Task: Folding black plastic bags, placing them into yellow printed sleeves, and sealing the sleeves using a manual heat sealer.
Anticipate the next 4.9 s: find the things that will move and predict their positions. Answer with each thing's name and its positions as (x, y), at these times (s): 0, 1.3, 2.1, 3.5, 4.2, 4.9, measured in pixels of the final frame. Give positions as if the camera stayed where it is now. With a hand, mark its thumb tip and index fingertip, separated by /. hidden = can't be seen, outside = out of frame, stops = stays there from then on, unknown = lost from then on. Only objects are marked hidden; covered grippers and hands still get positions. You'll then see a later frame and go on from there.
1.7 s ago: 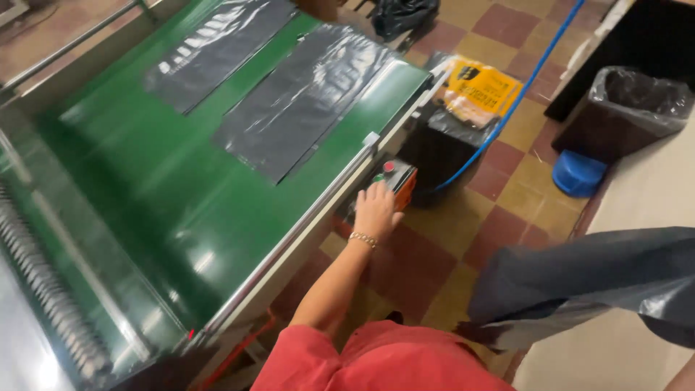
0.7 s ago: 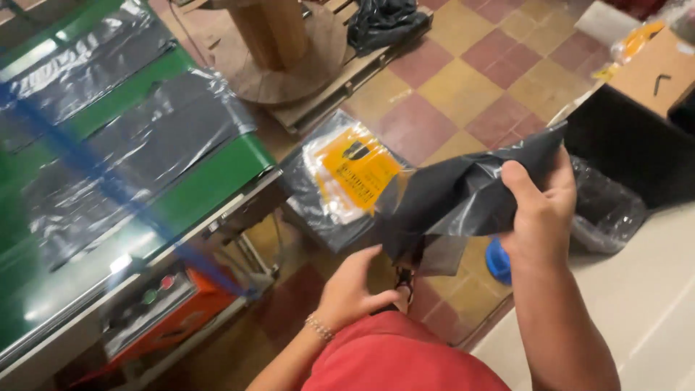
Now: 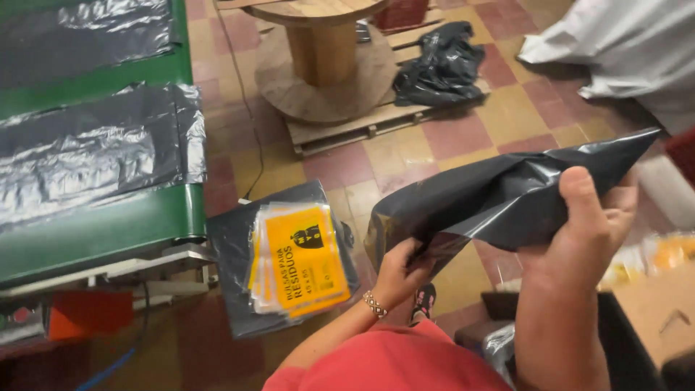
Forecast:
bunch of black plastic bags: (505, 201) outside outside (82, 147) (20, 146) (46, 155)
stack of black plastic bags: (92, 152) (92, 152) (92, 152) (92, 152) (92, 152) (165, 145)
left hand: (428, 261)/(422, 253) (255, 49)/(250, 38) unknown
right hand: (570, 170)/(606, 140) outside (167, 6)/(159, 7) (157, 103)/(161, 98) (19, 96)/(44, 121) (163, 87)/(156, 94)

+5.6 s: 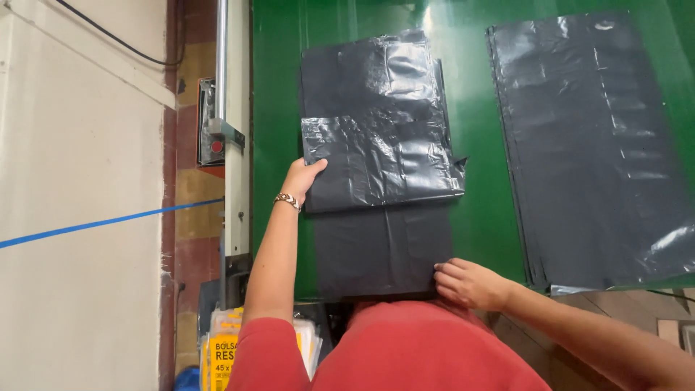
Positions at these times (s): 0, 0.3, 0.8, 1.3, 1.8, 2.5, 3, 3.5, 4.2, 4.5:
bunch of black plastic bags: (378, 125) (377, 123) (370, 122) (375, 128) (375, 162) (374, 163) (362, 161) (389, 189) (376, 211) (380, 212)
stack of black plastic bags: (382, 250) (369, 237) (375, 162) (377, 163) hidden hidden hidden hidden hidden hidden
stack of black plastic bags: (592, 152) (592, 152) (592, 152) (592, 152) (592, 152) (592, 152) (592, 152) (592, 152) (560, 155) (570, 160)
left hand: (327, 159)/(324, 162) (316, 154)/(319, 160) (324, 158)/(321, 159) (316, 156)/(314, 160) (313, 161)/(311, 164) (379, 152)/(373, 128) (338, 210)/(324, 184) (346, 175)/(359, 200) (479, 254)/(489, 217) (528, 303)/(562, 256)
right hand: (441, 290)/(443, 287) (430, 229)/(441, 228) (412, 104)/(428, 99) (407, 71)/(425, 69) (429, 140)/(423, 130) (362, 152)/(361, 125) (410, 168)/(413, 136) (410, 235)/(409, 238) (657, 239)/outside (650, 235)/(670, 238)

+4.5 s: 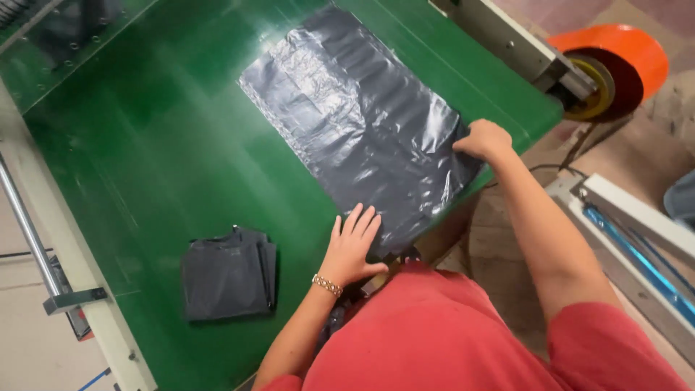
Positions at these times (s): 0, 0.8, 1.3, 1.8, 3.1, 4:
stack of black plastic bags: (364, 130) (356, 131) (363, 133) (354, 136) (371, 152) (372, 157)
left hand: (383, 271)/(379, 217) (379, 232)/(383, 228) (373, 242)/(373, 227) (310, 168)/(304, 173) (297, 167)/(300, 170) (363, 154)/(338, 138)
right hand: (450, 149)/(471, 139) (426, 149)/(438, 148) (457, 127)/(451, 111) (393, 85)/(405, 98) (380, 90)/(373, 72) (348, 154)/(340, 123)

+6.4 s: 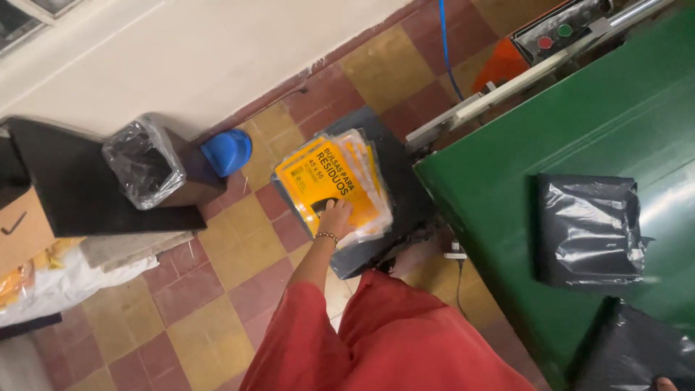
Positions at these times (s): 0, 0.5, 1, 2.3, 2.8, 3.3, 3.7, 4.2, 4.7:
stack of black plastic bags: hidden hidden (580, 336) outside outside outside outside outside hidden
yellow printed sleeve: (326, 185) (335, 194) (325, 184) outside outside outside outside outside outside
left hand: (355, 228)/(350, 212) (326, 182)/(328, 179) (298, 139)/(304, 137) outside outside outside (639, 348)/(639, 342) outside (674, 272)/(686, 260)

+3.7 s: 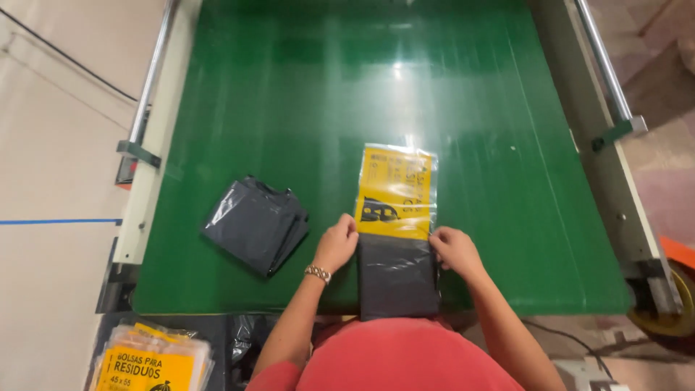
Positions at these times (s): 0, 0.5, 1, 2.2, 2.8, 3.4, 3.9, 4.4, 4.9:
bunch of black plastic bags: (255, 225) (255, 225) (259, 229) (338, 233) (336, 237) (277, 275) (203, 356) (264, 320) (366, 280)
stack of black plastic bags: (397, 276) (412, 306) hidden hidden hidden hidden hidden hidden hidden
yellow printed sleeve: (396, 193) (405, 249) (422, 218) (417, 229) stops
yellow printed sleeve: (150, 367) (150, 367) (150, 367) outside outside outside outside (113, 252) (283, 207)
left hand: (356, 235)/(353, 231) (364, 299)/(358, 297) (257, 211)/(252, 201) outside/(172, 390) outside outside outside (166, 256)/(167, 251) (320, 231)/(319, 231)
right hand: (428, 239)/(431, 246) (451, 291)/(459, 298) (485, 221)/(485, 234) (324, 243)/(338, 234) (319, 250)/(335, 238) (257, 288)/(272, 287) (181, 355)/(191, 331) (260, 328)/(263, 317) (381, 279)/(385, 276)

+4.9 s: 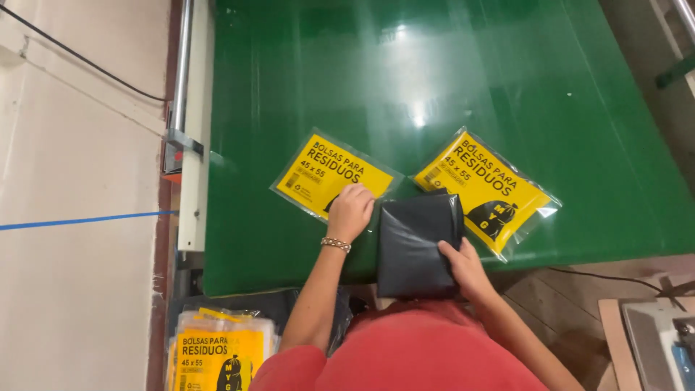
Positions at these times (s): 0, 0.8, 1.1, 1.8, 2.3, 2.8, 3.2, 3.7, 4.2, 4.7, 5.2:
bunch of black plastic bags: (419, 245) (378, 251) (372, 247) (374, 269) hidden hidden hidden hidden hidden hidden hidden
yellow printed sleeve: (335, 179) (365, 156) (354, 164) (354, 210) (336, 270) outside outside outside outside outside outside
manual heat sealer: (662, 348) (662, 348) (662, 348) (662, 348) (662, 348) (662, 348) (662, 348) (662, 348) (662, 348) outside outside
left hand: (373, 200)/(372, 200) (377, 207)/(375, 205) (321, 226)/(316, 225) (334, 261)/(333, 259) (346, 303)/(333, 292) (510, 341)/(512, 346) outside outside outside outside outside
right hand: (444, 241)/(445, 238) (385, 224)/(391, 215) (392, 191)/(393, 190) (415, 242)/(419, 237) (446, 210)/(456, 208) (533, 369)/(541, 368) outside outside outside outside outside

